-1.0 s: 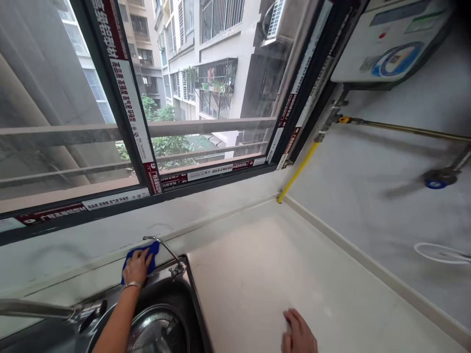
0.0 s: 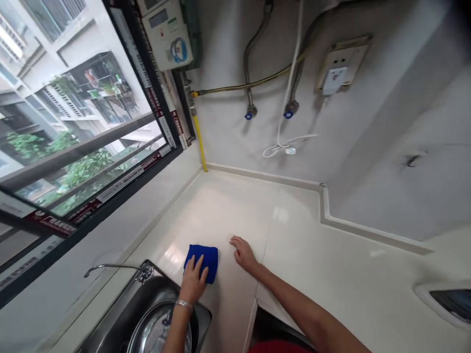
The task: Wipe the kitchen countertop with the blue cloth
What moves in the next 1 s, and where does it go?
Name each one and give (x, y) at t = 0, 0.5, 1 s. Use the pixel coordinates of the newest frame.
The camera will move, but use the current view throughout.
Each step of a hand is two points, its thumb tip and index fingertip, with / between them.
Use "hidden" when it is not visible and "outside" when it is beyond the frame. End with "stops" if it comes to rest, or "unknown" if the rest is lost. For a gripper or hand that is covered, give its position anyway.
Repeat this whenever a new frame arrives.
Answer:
blue cloth: (202, 263) (190, 243) (175, 235)
left hand: (205, 267)/(202, 256) (201, 247)/(196, 236) (185, 236)/(179, 229)
right hand: (238, 253)/(229, 244) (311, 313)/(297, 290) (327, 328)/(311, 294)

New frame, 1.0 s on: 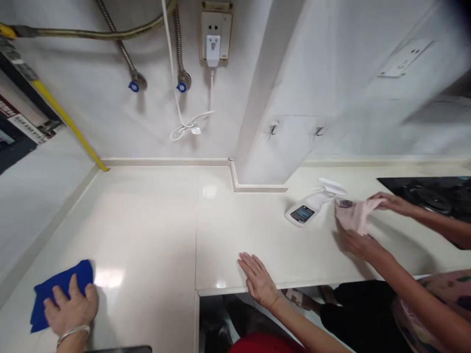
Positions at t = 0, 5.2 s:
blue cloth: (63, 293) (217, 182)
right hand: (253, 280)/(238, 261) (214, 181)/(220, 174)

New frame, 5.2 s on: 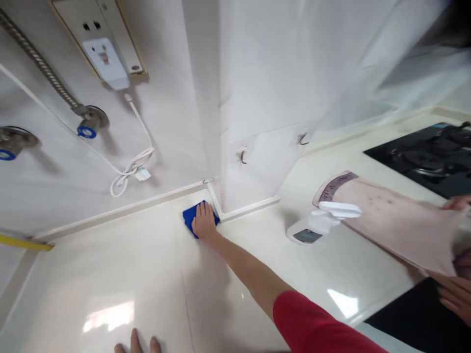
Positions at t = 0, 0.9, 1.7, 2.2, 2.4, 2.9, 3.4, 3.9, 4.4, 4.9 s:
blue cloth: (199, 218) (252, 249) (238, 217) (221, 261) (221, 264) (235, 289) (237, 286) (232, 323) (202, 263) (218, 276)
right hand: (194, 218)/(199, 205) (251, 252)/(250, 237) (231, 223)/(234, 209) (222, 281)/(215, 258) (230, 285)/(222, 264) (256, 299)/(239, 289) (249, 281)/(248, 257) (239, 317)/(240, 305) (240, 260)/(229, 253) (248, 267)/(240, 258)

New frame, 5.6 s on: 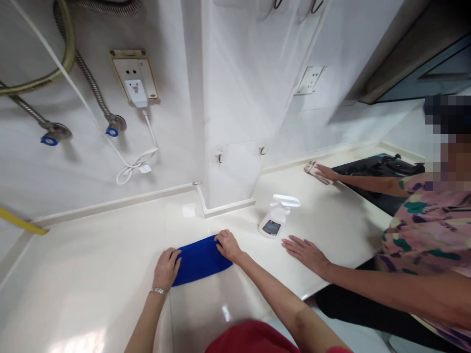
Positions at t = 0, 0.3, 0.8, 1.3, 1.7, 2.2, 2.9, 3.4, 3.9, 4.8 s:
blue cloth: (200, 259) (198, 259) (202, 261) (206, 285) (204, 284) (178, 268) (178, 282) (169, 298) (171, 299) (156, 287)
left hand: (179, 258)/(180, 251) (178, 258)/(181, 247) (176, 285)/(181, 279) (189, 302)/(191, 294) (218, 272)/(210, 257) (191, 265)/(194, 249) (193, 279)/(189, 260) (176, 270)/(167, 260) (143, 278)/(138, 281) (180, 260)/(171, 248)
right hand: (218, 245)/(214, 242) (223, 255)/(216, 253) (236, 278)/(228, 276) (244, 291)/(243, 298) (274, 282)/(267, 269) (277, 283)/(268, 269) (275, 286)/(269, 270) stops

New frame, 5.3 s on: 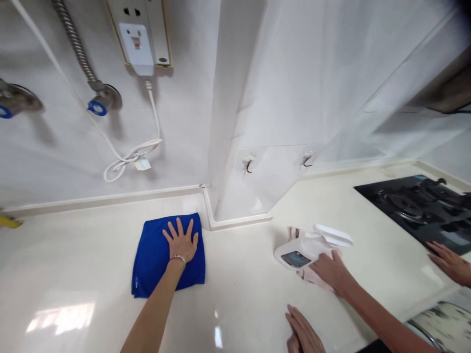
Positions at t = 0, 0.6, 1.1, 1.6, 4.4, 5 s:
blue cloth: (169, 254) (181, 220) (130, 259) outside (162, 291) (177, 295)
left hand: (195, 234)/(191, 220) (201, 203)/(198, 196) (148, 239)/(142, 228) outside (184, 269)/(179, 252) (187, 285)/(186, 264)
right hand: (293, 338)/(287, 314) (341, 299)/(336, 273) (296, 336)/(288, 312) (294, 335)/(286, 315) (273, 343)/(265, 345) (273, 344)/(265, 345)

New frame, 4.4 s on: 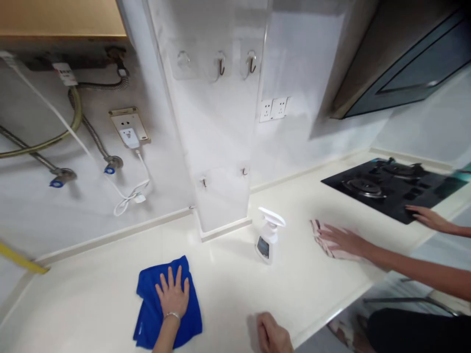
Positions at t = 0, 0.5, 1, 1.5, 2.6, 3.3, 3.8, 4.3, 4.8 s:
blue cloth: (168, 303) (179, 301) (180, 301) (177, 299) (177, 243) (176, 251) (177, 287) (179, 309) (173, 313)
left hand: (184, 281)/(179, 267) (187, 291)/(185, 274) (151, 313)/(147, 302) (196, 287)/(190, 272) (194, 233)/(189, 225) (195, 249)/(190, 238) (196, 285)/(191, 270) (153, 313)/(154, 299) (138, 338)/(134, 340)

